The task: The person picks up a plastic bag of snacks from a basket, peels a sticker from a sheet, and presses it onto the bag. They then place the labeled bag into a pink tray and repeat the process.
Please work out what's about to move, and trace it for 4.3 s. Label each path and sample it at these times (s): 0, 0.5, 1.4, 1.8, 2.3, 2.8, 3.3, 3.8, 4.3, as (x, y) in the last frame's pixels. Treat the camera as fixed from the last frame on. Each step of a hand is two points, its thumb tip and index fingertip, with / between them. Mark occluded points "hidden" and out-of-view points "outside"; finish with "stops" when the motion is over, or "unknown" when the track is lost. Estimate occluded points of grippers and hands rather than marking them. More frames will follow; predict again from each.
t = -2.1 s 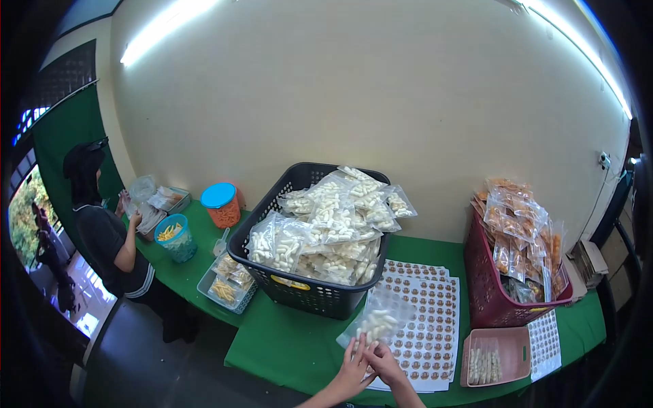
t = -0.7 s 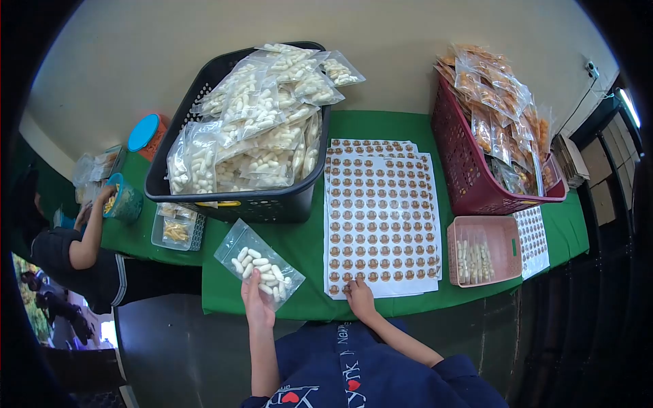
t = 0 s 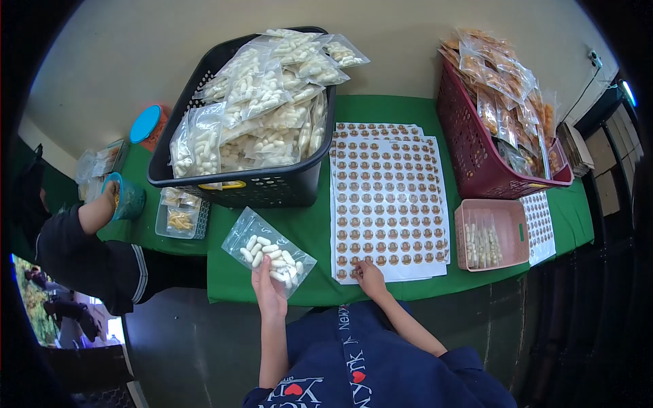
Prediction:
clear bag of white snacks: (269, 254) (265, 244) (265, 240) (293, 238) (315, 237) (313, 238) (311, 235) (319, 230) (326, 236)
round brown sticker: (355, 273) (355, 274) (355, 275) (354, 249) (319, 245) (320, 248) (316, 243) (324, 238) (329, 244)
left hand: (266, 258)/(266, 247) (261, 249)/(260, 239) (266, 244)/(263, 236) (295, 246)/(295, 237) (306, 244)/(315, 237) (314, 251)/(316, 239) (319, 253)/(314, 237) (326, 249)/(324, 234) (326, 250)/(321, 230)
right hand: (358, 274)/(359, 270) (357, 273)/(359, 271) (355, 273)/(356, 268) (359, 250)/(360, 247) (324, 244)/(328, 230) (322, 247)/(327, 229) (327, 237)/(338, 220) (327, 237)/(331, 230) (330, 240)/(327, 232)

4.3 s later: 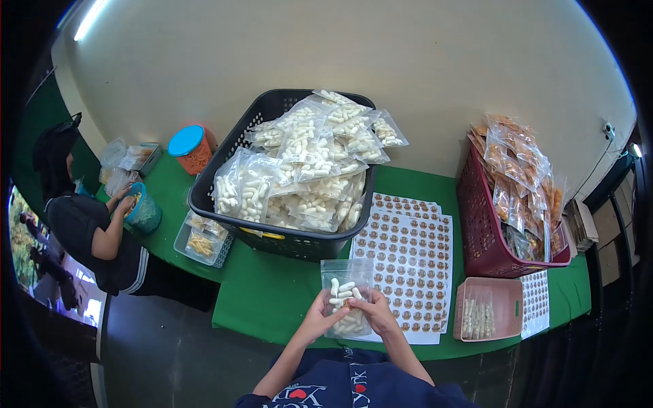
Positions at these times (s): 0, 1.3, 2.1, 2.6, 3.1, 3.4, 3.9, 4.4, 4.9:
clear bag of white snacks: (347, 296) (346, 285) (350, 283) (336, 287) (343, 301) (333, 311) (391, 311) (435, 307) (457, 324)
round brown sticker: (348, 303) (346, 294) (352, 290) (334, 296) (342, 309) (334, 319) (391, 321) (433, 314) hidden
left hand: (345, 308)/(343, 290) (344, 303)/(344, 294) (345, 295)/(346, 290) (329, 290)/(331, 288) (340, 315)/(339, 305) (317, 296)/(319, 294) (387, 300)/(387, 296) (424, 294)/(422, 293) (450, 299)/(447, 301)
right hand: (350, 300)/(348, 293) (350, 291)/(355, 285) (358, 281)/(362, 281) (337, 305)/(346, 292) (342, 305)/(349, 298) (334, 311)/(340, 301) (395, 298)/(393, 296) (449, 303)/(451, 302) (471, 327)/(471, 328)

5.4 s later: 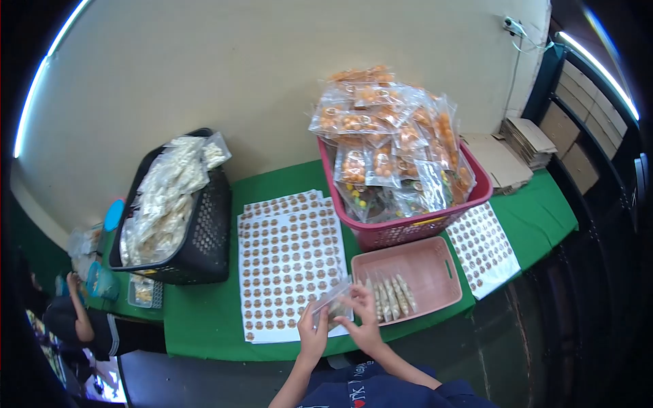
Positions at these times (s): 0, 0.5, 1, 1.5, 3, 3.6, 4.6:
clear bag of white snacks: (335, 304) (304, 325) (293, 334) (426, 271) (418, 286) (420, 281) hidden
left hand: (329, 312)/(325, 302) (285, 312)/(289, 313) (262, 311)/(274, 314) (358, 307)/(341, 291) (275, 321)/(279, 315) (215, 307)/(218, 302) (170, 315)/(169, 309)
right hand: (336, 316)/(341, 303) (315, 319)/(313, 313) (313, 322)/(305, 313) (426, 294)/(429, 288) (410, 288)/(420, 278) (416, 287)/(417, 286) (380, 279)/(384, 275)

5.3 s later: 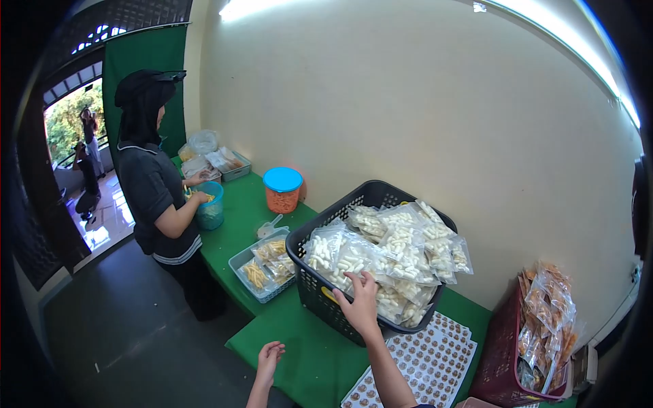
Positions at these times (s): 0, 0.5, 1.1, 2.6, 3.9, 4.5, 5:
clear bag of white snacks: (354, 261) (354, 263) (369, 331) (387, 407) (313, 370) (338, 391) (405, 407)
round brown sticker: hidden hidden hidden hidden (350, 403) (366, 407) outside
left hand: (277, 347)/(279, 343) (284, 360)/(288, 357) (303, 375)/(308, 374) outside (317, 375)/(317, 368) (342, 396)/(342, 390) outside
right hand: (337, 291)/(349, 275) (344, 292)/(351, 281) (382, 352)/(393, 344) outside (354, 404)/(355, 402) outside/(366, 407) outside/(427, 406)

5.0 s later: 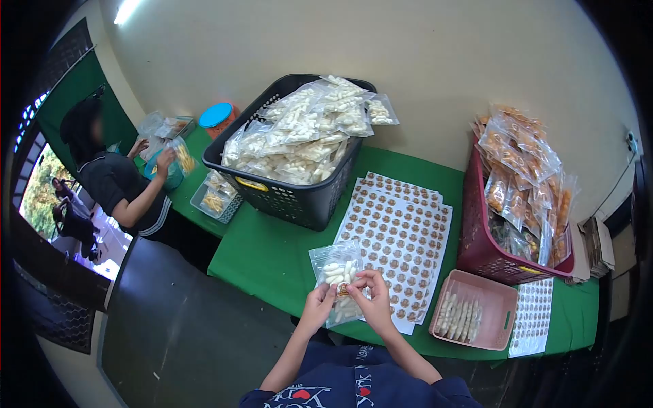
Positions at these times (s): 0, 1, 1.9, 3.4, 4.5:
clear bag of white snacks: (339, 280) (349, 268) (349, 254) (338, 274) (291, 260)
round brown sticker: (343, 290) (353, 275) (353, 264) hidden hidden
left hand: (333, 283)/(341, 285) (352, 279)/(353, 269) (350, 261)/(354, 258) (334, 281)/(331, 281) (286, 267)/(285, 263)
right hand: (349, 288)/(356, 276) (358, 275)/(370, 264) (360, 259)/(360, 255) (343, 279)/(342, 283) (293, 268)/(298, 267)

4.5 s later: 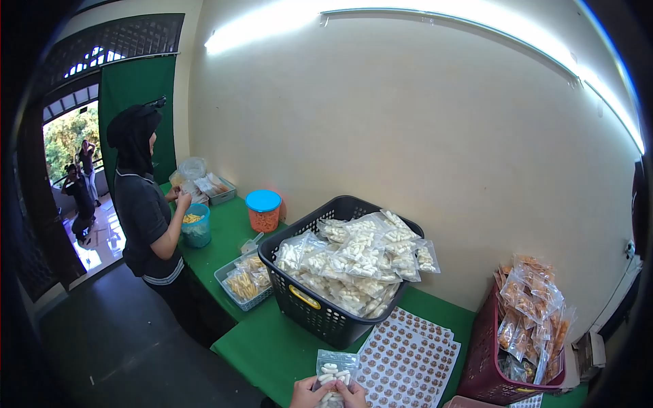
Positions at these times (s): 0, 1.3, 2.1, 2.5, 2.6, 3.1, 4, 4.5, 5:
clear bag of white snacks: (336, 376) (375, 392) (390, 384) (385, 371) (388, 370) (397, 375) (406, 403) (413, 403) outside
round brown sticker: hidden (376, 398) (392, 388) (384, 375) (387, 376) (393, 384) (405, 407) (413, 407) outside
left hand: (334, 382)/(331, 378) (374, 402)/(372, 392) (386, 391)/(385, 386) (387, 370)/(384, 367) (388, 370)/(386, 372) (388, 383)/(388, 381) (406, 393)/(406, 388) (416, 388)/(415, 385) (416, 398)/(414, 395)
right hand: (337, 383)/(335, 381) (377, 404)/(373, 398) (397, 386)/(390, 385) (383, 381)/(384, 375) (390, 380)/(391, 376) (398, 380)/(395, 377) (412, 400)/(411, 393) (425, 387)/(424, 385) (420, 398)/(421, 396)

